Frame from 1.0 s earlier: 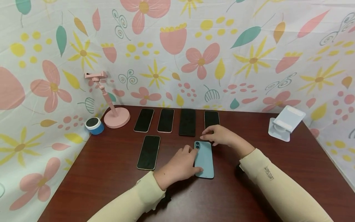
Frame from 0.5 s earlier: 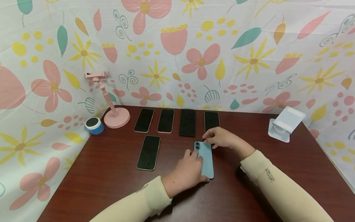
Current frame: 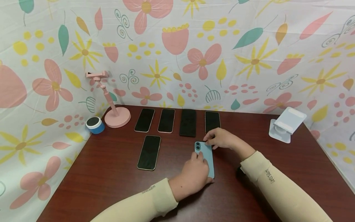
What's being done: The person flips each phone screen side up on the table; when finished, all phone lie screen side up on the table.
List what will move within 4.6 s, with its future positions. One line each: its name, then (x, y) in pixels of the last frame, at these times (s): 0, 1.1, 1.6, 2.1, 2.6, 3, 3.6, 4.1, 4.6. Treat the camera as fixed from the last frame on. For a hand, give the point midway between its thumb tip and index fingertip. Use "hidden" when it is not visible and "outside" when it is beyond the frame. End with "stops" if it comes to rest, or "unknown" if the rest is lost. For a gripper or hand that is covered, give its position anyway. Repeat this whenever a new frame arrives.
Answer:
light blue smartphone: (205, 159) (203, 159) (203, 157) (202, 156) (201, 154) (200, 154) stops
left hand: (214, 172) (222, 172) (220, 169) (217, 166) (213, 164) (211, 161) (206, 159) stops
right hand: (210, 142) (210, 143) (211, 141) (211, 139) (210, 137) (209, 136) (205, 136) stops

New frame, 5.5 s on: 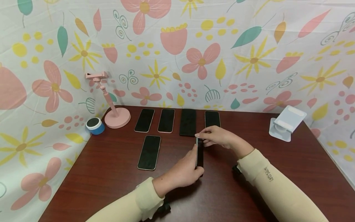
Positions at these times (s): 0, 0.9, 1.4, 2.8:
left hand: (204, 154) (201, 156) (199, 157) (202, 162)
right hand: (202, 136) (205, 136) (205, 140) (207, 142)

